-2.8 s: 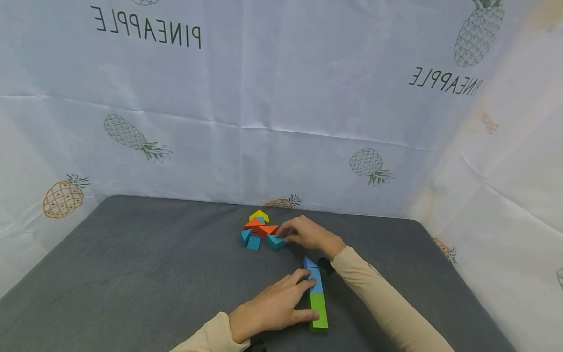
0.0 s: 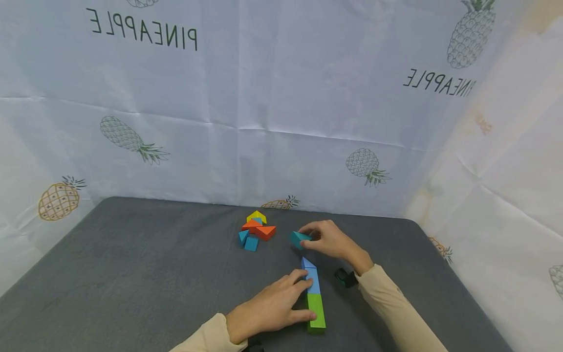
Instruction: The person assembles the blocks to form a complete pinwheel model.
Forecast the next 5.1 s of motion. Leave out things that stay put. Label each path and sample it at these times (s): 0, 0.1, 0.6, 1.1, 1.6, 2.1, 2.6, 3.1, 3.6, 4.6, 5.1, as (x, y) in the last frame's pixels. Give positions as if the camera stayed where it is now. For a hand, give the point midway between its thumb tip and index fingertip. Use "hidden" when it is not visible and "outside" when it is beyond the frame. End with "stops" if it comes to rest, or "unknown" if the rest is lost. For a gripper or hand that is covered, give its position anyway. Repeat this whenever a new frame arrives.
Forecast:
large teal triangular block: (299, 240) (301, 240) (310, 243) (315, 248) (317, 256) (316, 258) (316, 258) (315, 260) (315, 261) hidden hidden
right hand: (299, 242) (300, 242) (309, 245) (313, 251) (317, 259) (314, 262) (314, 262) (312, 262) (309, 261) stops

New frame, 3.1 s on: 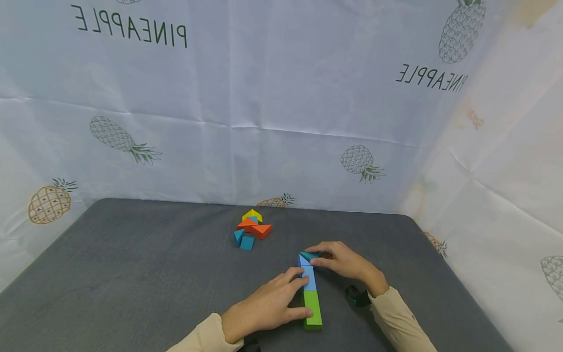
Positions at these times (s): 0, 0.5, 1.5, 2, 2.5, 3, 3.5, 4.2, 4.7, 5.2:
right hand: (308, 260) (304, 259) (298, 260) (301, 259) (304, 260) (303, 260) (304, 254) (293, 243) (283, 238) (277, 232)

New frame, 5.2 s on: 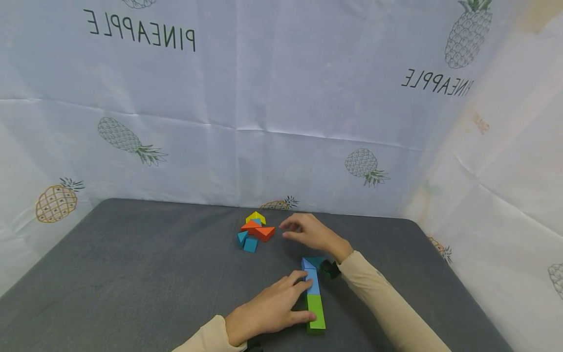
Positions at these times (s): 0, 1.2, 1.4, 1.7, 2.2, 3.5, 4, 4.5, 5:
small blue triangular block: (257, 222) (257, 222) (257, 222) (257, 222) (258, 223) (264, 225) (264, 225) (265, 224) (270, 222)
right hand: (281, 235) (262, 226) (260, 226) (256, 227) (253, 230) (260, 227) (261, 228) (264, 222) (271, 221)

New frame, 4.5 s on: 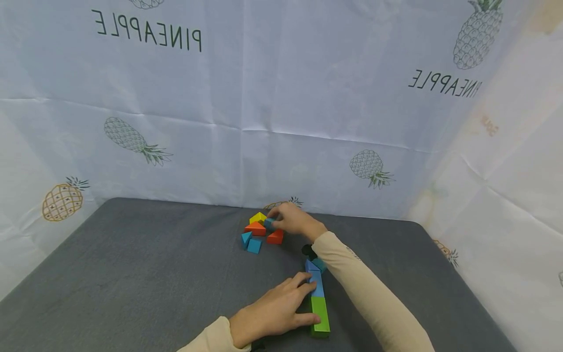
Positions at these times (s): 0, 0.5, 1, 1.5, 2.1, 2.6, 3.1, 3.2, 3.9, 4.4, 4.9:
small blue triangular block: (269, 225) (275, 223) (279, 224) (286, 224) (293, 230) (304, 232) (310, 238) (311, 239) (312, 246) stops
right hand: (268, 223) (275, 222) (276, 227) (281, 227) (290, 233) (300, 236) (307, 241) (307, 242) (309, 248) stops

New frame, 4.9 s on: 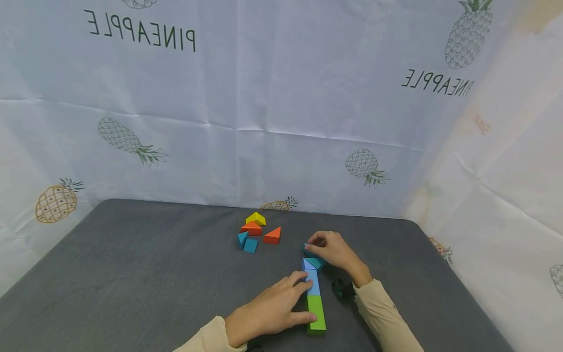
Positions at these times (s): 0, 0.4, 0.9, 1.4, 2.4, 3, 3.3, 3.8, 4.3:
right hand: (307, 250) (307, 250) (307, 249) (308, 252) (309, 260) (308, 260) (304, 262) (303, 262) (300, 254)

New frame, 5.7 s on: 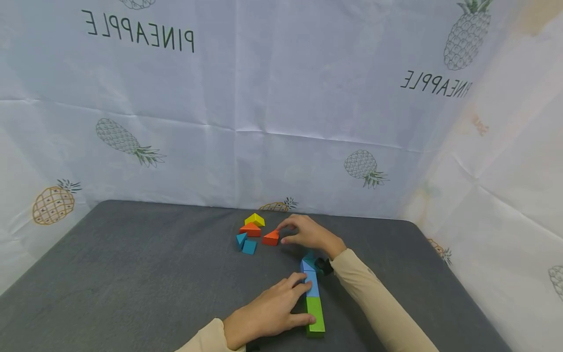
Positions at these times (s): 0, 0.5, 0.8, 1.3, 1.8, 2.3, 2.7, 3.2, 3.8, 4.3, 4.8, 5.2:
red triangular block: (272, 238) (272, 238) (272, 238) (272, 238) (280, 236) (288, 238) (295, 239) (297, 241) (300, 242) (303, 245) stops
right hand: (278, 239) (274, 239) (273, 239) (274, 239) (281, 238) (290, 239) (298, 240) (298, 240) (297, 242) (301, 241) stops

